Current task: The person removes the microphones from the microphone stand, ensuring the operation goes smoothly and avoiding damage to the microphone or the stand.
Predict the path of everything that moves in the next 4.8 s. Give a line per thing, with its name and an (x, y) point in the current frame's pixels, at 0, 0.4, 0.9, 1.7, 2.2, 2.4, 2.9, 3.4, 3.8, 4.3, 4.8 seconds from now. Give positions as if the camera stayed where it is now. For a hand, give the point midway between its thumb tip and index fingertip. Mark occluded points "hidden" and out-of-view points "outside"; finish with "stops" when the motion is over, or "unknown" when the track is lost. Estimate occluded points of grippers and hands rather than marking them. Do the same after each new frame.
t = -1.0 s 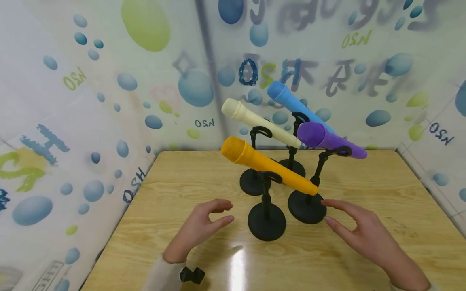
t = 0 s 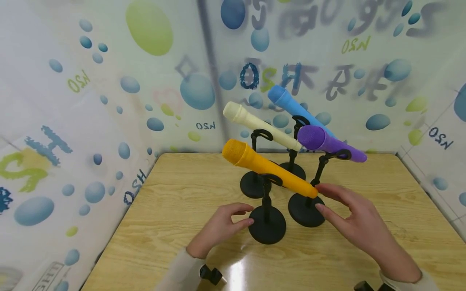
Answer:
orange microphone: (268, 167) (268, 167) (268, 167) (269, 169) (270, 172) (270, 173) (274, 175) stops
black microphone stand: (267, 205) (267, 205) (267, 205) (268, 208) (269, 211) (270, 211) (273, 214) (276, 216) stops
left hand: (250, 216) (258, 216) (264, 214) (266, 215) (267, 218) (268, 219) (272, 222) (275, 224) stops
right hand: (312, 197) (306, 191) (296, 183) (279, 173) (270, 173) (267, 173) (264, 174) (260, 174) (260, 174) (257, 174) (255, 172)

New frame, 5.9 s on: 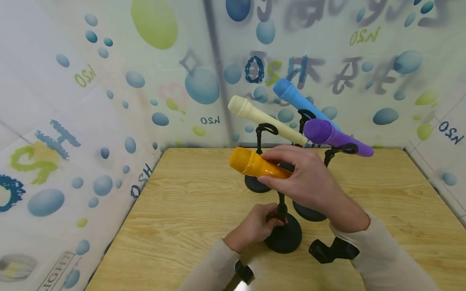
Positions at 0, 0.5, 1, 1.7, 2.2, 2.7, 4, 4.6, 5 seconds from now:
orange microphone: (275, 171) (270, 169) (265, 167) (260, 164) (256, 162) (251, 160) (223, 147) (237, 140) (262, 145)
right hand: (258, 168) (251, 166) (245, 164) (240, 162) (236, 160) (229, 158) (202, 145) (215, 138) (240, 141)

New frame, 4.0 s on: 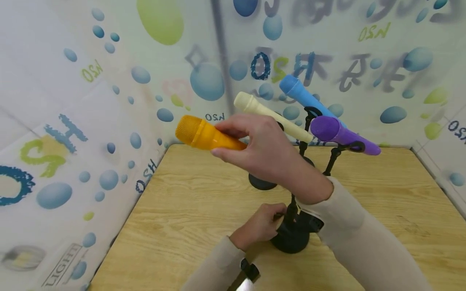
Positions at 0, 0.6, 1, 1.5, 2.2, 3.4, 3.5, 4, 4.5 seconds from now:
orange microphone: (230, 144) (245, 137) (269, 142) (297, 152) (324, 174) (351, 211) (353, 213) (361, 219) (362, 218)
right hand: (209, 141) (222, 134) (247, 138) (275, 144) (303, 160) (336, 189) (338, 192) (347, 194) (352, 192)

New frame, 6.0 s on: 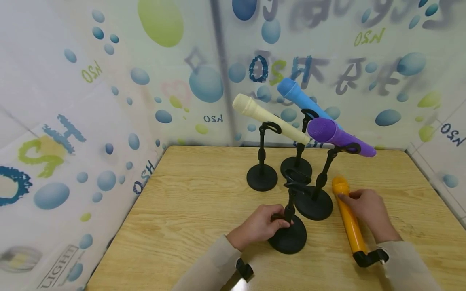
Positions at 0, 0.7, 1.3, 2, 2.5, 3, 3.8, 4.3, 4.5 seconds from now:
right hand: (343, 195) (349, 193) (337, 191) (316, 196) (302, 201) (293, 203) (282, 211) stops

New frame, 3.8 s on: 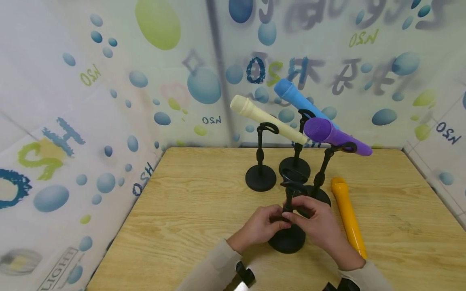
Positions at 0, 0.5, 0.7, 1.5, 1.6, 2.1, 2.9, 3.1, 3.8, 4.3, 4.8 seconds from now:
right hand: (281, 210) (281, 210) (280, 208) (281, 208) (282, 207) (284, 206) (283, 208) (283, 207) (292, 175) (290, 179) (289, 190)

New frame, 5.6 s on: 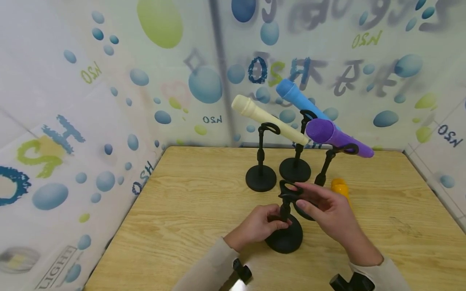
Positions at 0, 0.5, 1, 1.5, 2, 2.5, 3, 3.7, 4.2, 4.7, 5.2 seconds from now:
black microphone stand: (285, 213) (273, 209) (260, 202) (243, 194) (218, 186) (195, 178) (189, 168) (188, 157) stops
left hand: (285, 223) (274, 218) (261, 211) (244, 203) (221, 193) (197, 184) (189, 174) (189, 163) (187, 160) (185, 163) (200, 178)
right hand: (293, 194) (291, 195) (285, 199) (281, 202) (278, 204) (279, 204) (280, 205) (281, 207) stops

